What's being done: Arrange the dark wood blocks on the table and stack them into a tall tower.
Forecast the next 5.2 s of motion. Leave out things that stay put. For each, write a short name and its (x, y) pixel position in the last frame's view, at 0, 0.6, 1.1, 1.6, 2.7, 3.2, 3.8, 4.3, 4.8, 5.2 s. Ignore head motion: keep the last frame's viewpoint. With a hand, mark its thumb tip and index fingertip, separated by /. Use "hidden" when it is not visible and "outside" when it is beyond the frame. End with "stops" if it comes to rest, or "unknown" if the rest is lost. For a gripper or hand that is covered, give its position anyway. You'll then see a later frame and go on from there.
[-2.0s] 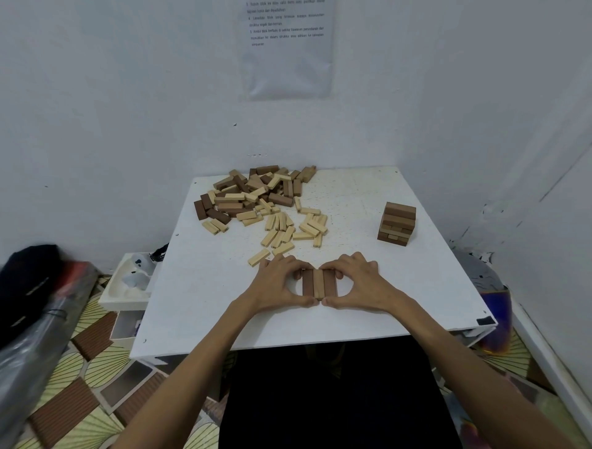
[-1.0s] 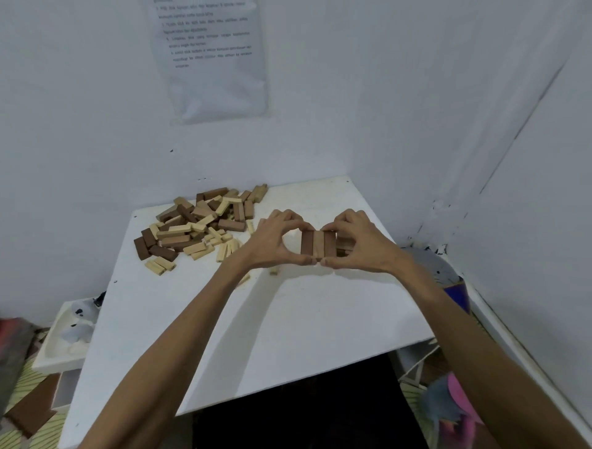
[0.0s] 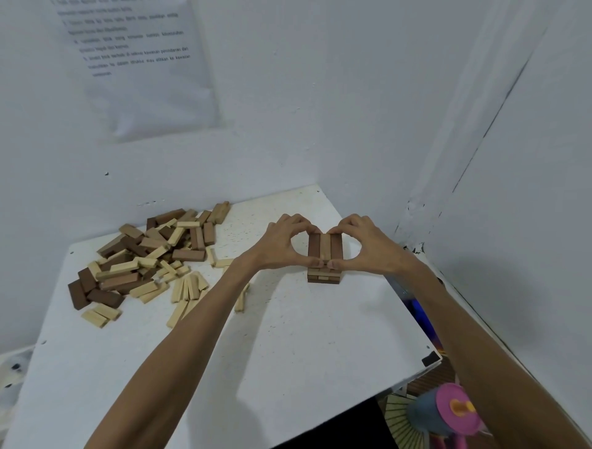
reddish brown wood block: (188, 255) (188, 255) (188, 255) (188, 255) (188, 255) (188, 255) (188, 255) (193, 257) (192, 259) (192, 305)
tan wood block: (209, 233) (209, 233) (209, 233) (209, 233) (209, 233) (209, 233) (209, 233) (210, 231) (218, 234) (233, 293)
tan wood block: (197, 238) (197, 238) (197, 238) (197, 238) (197, 238) (197, 238) (197, 238) (204, 235) (212, 239) (228, 302)
left hand: (323, 260)/(320, 236) (324, 260)/(321, 237) (323, 263)/(321, 238) (322, 267)/(319, 229) (293, 267)/(289, 234) (208, 286)/(207, 268) (177, 265)/(184, 245) (178, 261)/(171, 227) (186, 263)/(175, 229) (187, 314)/(167, 280)
right hand: (329, 263)/(328, 232) (329, 263)/(328, 235) (330, 265)/(329, 235) (331, 267)/(333, 223) (302, 265)/(301, 224) (226, 282)/(223, 262) (205, 249)/(208, 240) (205, 244)/(217, 223) (216, 247)/(227, 215) (235, 315)/(245, 261)

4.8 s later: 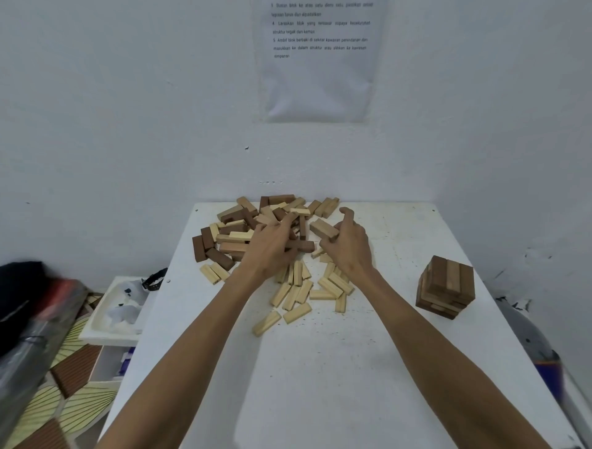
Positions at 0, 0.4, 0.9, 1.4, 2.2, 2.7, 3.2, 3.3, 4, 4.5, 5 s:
reddish brown wood block: (301, 245) (303, 293) (319, 342) (325, 335) (335, 343) (339, 344) (339, 343) (340, 343) (340, 344) (359, 321) (428, 266)
tan wood block: (327, 228) (344, 293) (342, 357) (342, 355) (344, 356) (339, 355) (339, 354) (340, 355) (339, 356) (359, 333) (426, 277)
tan wood block: (320, 231) (338, 302) (339, 370) (337, 374) (340, 371) (339, 370) (340, 369) (341, 369) (340, 370) (358, 346) (426, 289)
left hand: (295, 248)/(293, 213) (298, 299)/(287, 260) (312, 348)/(306, 314) (321, 339)/(317, 305) (338, 382)/(319, 308) (339, 384)/(329, 341) (330, 381)/(327, 336) (330, 381)/(327, 336) (330, 381)/(324, 341) (346, 355)/(341, 313) (411, 294)/(406, 260)
right hand: (323, 241)/(341, 212) (344, 316)/(366, 265) (354, 376)/(351, 365) (350, 369)/(351, 368) (353, 378)/(352, 320) (350, 379)/(344, 332) (350, 377)/(344, 330) (351, 378)/(345, 333) (352, 378)/(344, 334) (371, 362)/(364, 314) (437, 305)/(434, 260)

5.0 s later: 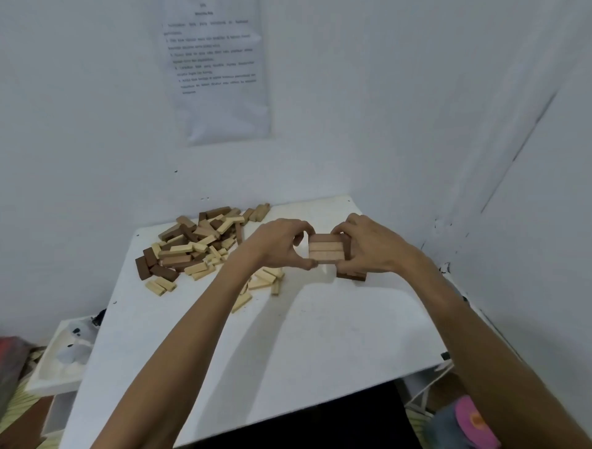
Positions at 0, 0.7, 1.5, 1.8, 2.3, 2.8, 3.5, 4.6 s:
reddish brown wood block: (326, 238) (355, 231) stops
tan wood block: (326, 246) (355, 238) stops
tan wood block: (327, 256) (355, 245) stops
left hand: (317, 262)/(313, 238) (346, 250)/(344, 229) (349, 251)/(347, 231) (348, 252)/(346, 231) (347, 253)/(346, 231) (347, 254)/(346, 231) (331, 246)/(330, 228) (236, 241)/(236, 237)
right hand: (335, 265)/(332, 233) (363, 254)/(362, 231) (364, 256)/(364, 233) (364, 257)/(364, 233) (364, 256)/(364, 234) (363, 256)/(365, 234) (345, 248)/(346, 223) (260, 243)/(258, 230)

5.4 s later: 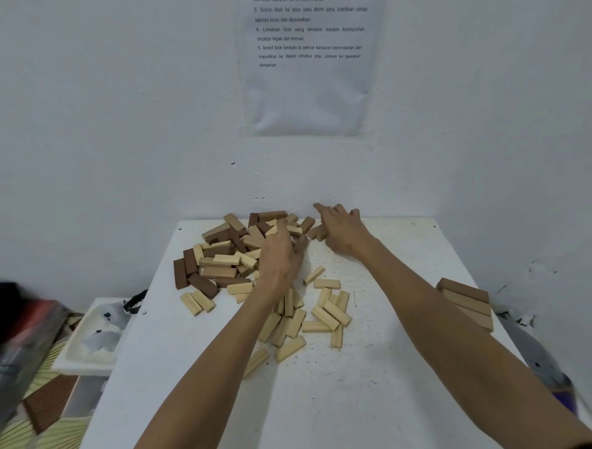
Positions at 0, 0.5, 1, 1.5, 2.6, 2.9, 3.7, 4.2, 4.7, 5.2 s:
medium brown wood block: (301, 245) (297, 279) (299, 405) (294, 433) (332, 434) (332, 422) (336, 425) (335, 425) (369, 379) (433, 315)
tan wood block: (316, 231) (326, 252) (340, 403) (336, 422) (352, 429) (350, 422) (351, 424) (350, 425) (386, 382) (449, 320)
tan wood block: (323, 235) (330, 262) (350, 419) (355, 443) outside (366, 424) (367, 423) (366, 424) (404, 383) (468, 324)
left hand: (306, 234)/(288, 223) (305, 264)/(279, 251) (309, 393)/(281, 360) (310, 414)/(296, 408) outside/(342, 371) outside/(339, 371) outside/(339, 387) outside/(340, 394) (378, 411)/(374, 347) (446, 350)/(443, 300)
right hand: (332, 237)/(319, 203) (326, 270)/(340, 219) (351, 436)/(347, 344) (358, 447)/(362, 399) outside/(367, 391) outside/(362, 381) outside/(353, 381) outside/(354, 393) (396, 421)/(390, 353) (454, 351)/(453, 296)

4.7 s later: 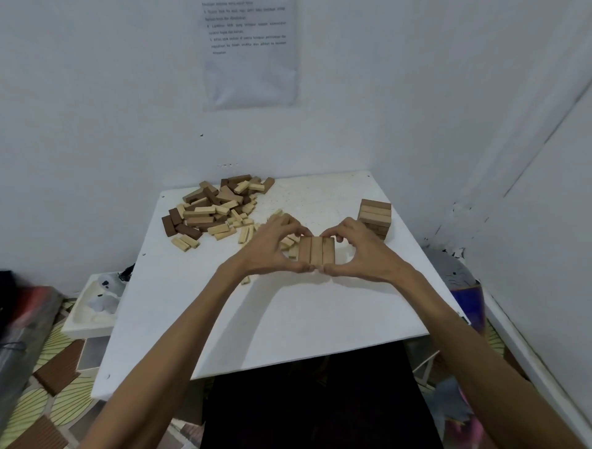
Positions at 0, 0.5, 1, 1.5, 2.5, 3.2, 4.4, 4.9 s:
medium brown wood block: (305, 251) (344, 210) (363, 203) stops
tan wood block: (316, 252) (355, 212) (373, 203) (377, 205) stops
tan wood block: (328, 252) (367, 212) (384, 204) (388, 205) stops
left hand: (311, 267)/(310, 238) (352, 227)/(352, 202) (365, 216)/(368, 195) (371, 216)/(373, 196) (369, 220)/(371, 199) (368, 220)/(371, 197) (370, 224)/(369, 197) (343, 220)/(340, 187)
right hand: (322, 269)/(320, 238) (358, 229)/(360, 200) (376, 219)/(377, 195) (379, 219)/(381, 196) (380, 221)/(383, 194) (382, 223)/(384, 197) (379, 223)/(385, 191) (356, 203)/(358, 178)

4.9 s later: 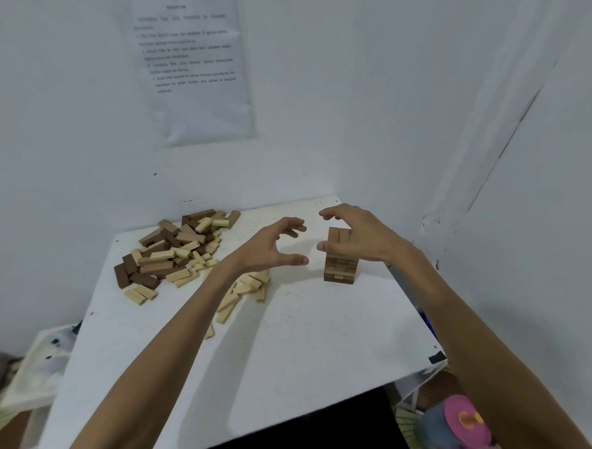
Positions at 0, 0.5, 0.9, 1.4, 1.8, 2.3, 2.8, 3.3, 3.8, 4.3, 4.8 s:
dark brown wood block: (145, 280) (144, 281) (143, 281) (142, 281) (138, 281) (143, 279) (177, 324) (224, 360) (233, 364) stops
orange-brown wood block: (156, 267) (156, 267) (156, 267) (156, 267) (154, 267) (161, 261) (212, 306) (249, 359) stops
dark brown wood block: (165, 273) (165, 273) (165, 273) (165, 273) (162, 273) (169, 268) (227, 312) (277, 352) (272, 343) (265, 349) (263, 349)
left hand: (308, 260)/(303, 223) (218, 275)/(218, 257) (149, 301)/(151, 292) (153, 288)/(136, 272) (149, 284)/(134, 272) (149, 281)/(137, 262) (187, 341)/(164, 294) (223, 382)/(227, 328) (244, 386)/(235, 321) (253, 378)/(241, 322) (273, 370)/(220, 329)
right hand: (318, 244)/(321, 213) (240, 270)/(237, 244) (180, 285)/(177, 273) (170, 265)/(170, 256) (160, 273)/(157, 252) (166, 274)/(166, 242) (223, 323)/(212, 276) (272, 364)/(266, 330) (273, 343)/(278, 323) (274, 363)/(261, 325) (269, 349)/(260, 331)

